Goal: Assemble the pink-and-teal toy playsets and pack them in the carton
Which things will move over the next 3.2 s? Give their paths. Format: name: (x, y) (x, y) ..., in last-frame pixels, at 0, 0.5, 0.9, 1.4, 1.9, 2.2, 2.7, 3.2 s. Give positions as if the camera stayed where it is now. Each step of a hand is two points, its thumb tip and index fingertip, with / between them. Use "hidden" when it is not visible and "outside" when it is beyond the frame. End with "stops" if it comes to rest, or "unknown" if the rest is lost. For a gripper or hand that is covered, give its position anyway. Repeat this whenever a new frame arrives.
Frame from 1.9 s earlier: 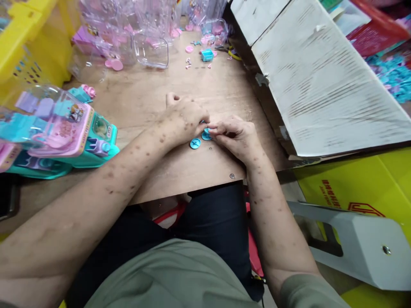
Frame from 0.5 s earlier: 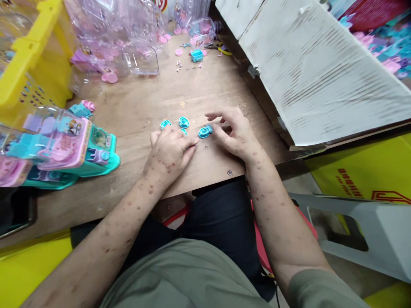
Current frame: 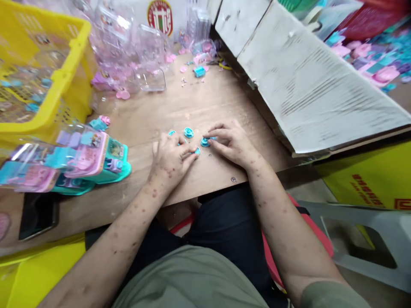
bunch of small teal plastic pieces: (196, 139) (182, 135) (171, 136) (203, 110) outside (358, 172) (207, 134) (218, 138)
left hand: (195, 155)/(196, 152) (155, 130)/(154, 123) (153, 137)/(151, 130) (161, 136)/(166, 131) (198, 149)/(199, 122) (203, 140)/(204, 130) (196, 132)/(200, 127) (192, 137)/(193, 110)
right hand: (208, 141)/(202, 138) (171, 147)/(170, 124) (162, 143)/(168, 139) (196, 66)/(200, 96) outside (375, 131)/(366, 134) (210, 111)/(209, 118) (222, 112)/(220, 118)

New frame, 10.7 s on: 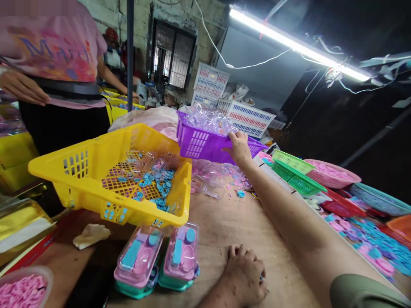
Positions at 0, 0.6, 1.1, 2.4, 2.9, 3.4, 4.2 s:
purple basket of clear plastic covers: (212, 139) (233, 157) (236, 158) (241, 165) (253, 183) (250, 181) (246, 182)
left hand: (268, 290)/(263, 281) (266, 288)/(263, 281) (265, 289)/(263, 280) (265, 277)/(265, 269) (246, 214)/(246, 198) (228, 201)/(229, 181) (258, 288)/(260, 280)
right hand: (221, 146)/(224, 138) (243, 166)/(246, 157) (241, 166)/(247, 155) (250, 183)/(249, 173) (258, 208)/(258, 202) (253, 202)/(255, 178) (260, 184)/(253, 182)

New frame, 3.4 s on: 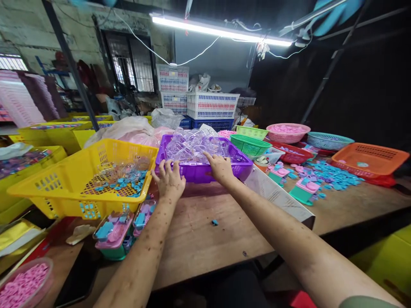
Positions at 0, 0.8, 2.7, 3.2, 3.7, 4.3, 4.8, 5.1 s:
left hand: (180, 176)/(177, 162) (212, 228)/(215, 223) unknown
right hand: (207, 172)/(203, 154) (204, 157)/(202, 157) unknown

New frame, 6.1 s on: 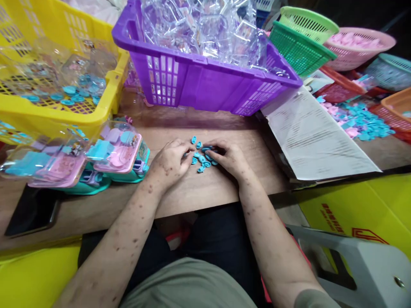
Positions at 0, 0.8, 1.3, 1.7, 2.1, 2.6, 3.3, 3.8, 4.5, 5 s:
bunch of small teal plastic pieces: (204, 158) (209, 159) (209, 159) (209, 159) (209, 159) (209, 159) (209, 159) (209, 159) (221, 153) (220, 149)
teal round dial piece: hidden (208, 183) (196, 187) (198, 189) (197, 187) (197, 188) (196, 185) (192, 188) stops
left hand: (192, 155)/(196, 151) (196, 160)/(195, 155) (195, 183)/(196, 178) (198, 188)/(200, 186) (197, 187)/(199, 186) (192, 196)/(201, 186) (195, 196)/(204, 189) (192, 195)/(198, 190) (212, 156)/(211, 159) (209, 155)/(220, 154)
right hand: (205, 153)/(202, 147) (208, 187)/(202, 177) (198, 191)/(196, 177) (197, 191)/(204, 162) (196, 191)/(206, 154) (196, 190)/(207, 153) (199, 191)/(203, 158) (219, 158)/(210, 151) (225, 152)/(224, 146) (227, 144)/(226, 141)

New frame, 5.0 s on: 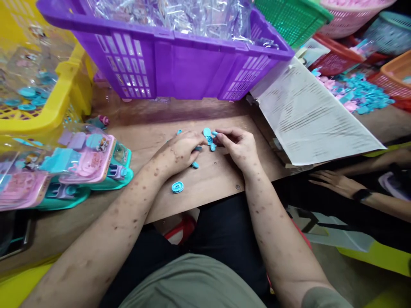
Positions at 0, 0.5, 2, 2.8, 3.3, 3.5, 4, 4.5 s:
bunch of small teal plastic pieces: (205, 142) (204, 145) (194, 155) stops
teal plastic disc: (207, 132) (207, 132) (207, 132) (219, 136) (213, 171) stops
left hand: (196, 149)/(209, 147) (199, 144)/(207, 134) (188, 136)/(197, 132) (189, 156)/(199, 159) (192, 157)/(201, 148) (185, 163)/(188, 161) (195, 149)/(195, 149) (194, 148)/(191, 150)
right hand: (214, 135)/(214, 131) (210, 141)/(208, 138) (211, 140)/(201, 133) (215, 136)/(211, 130) (213, 181)/(207, 178) (218, 160)/(211, 153) (211, 151)/(212, 148) (206, 154)/(200, 149)

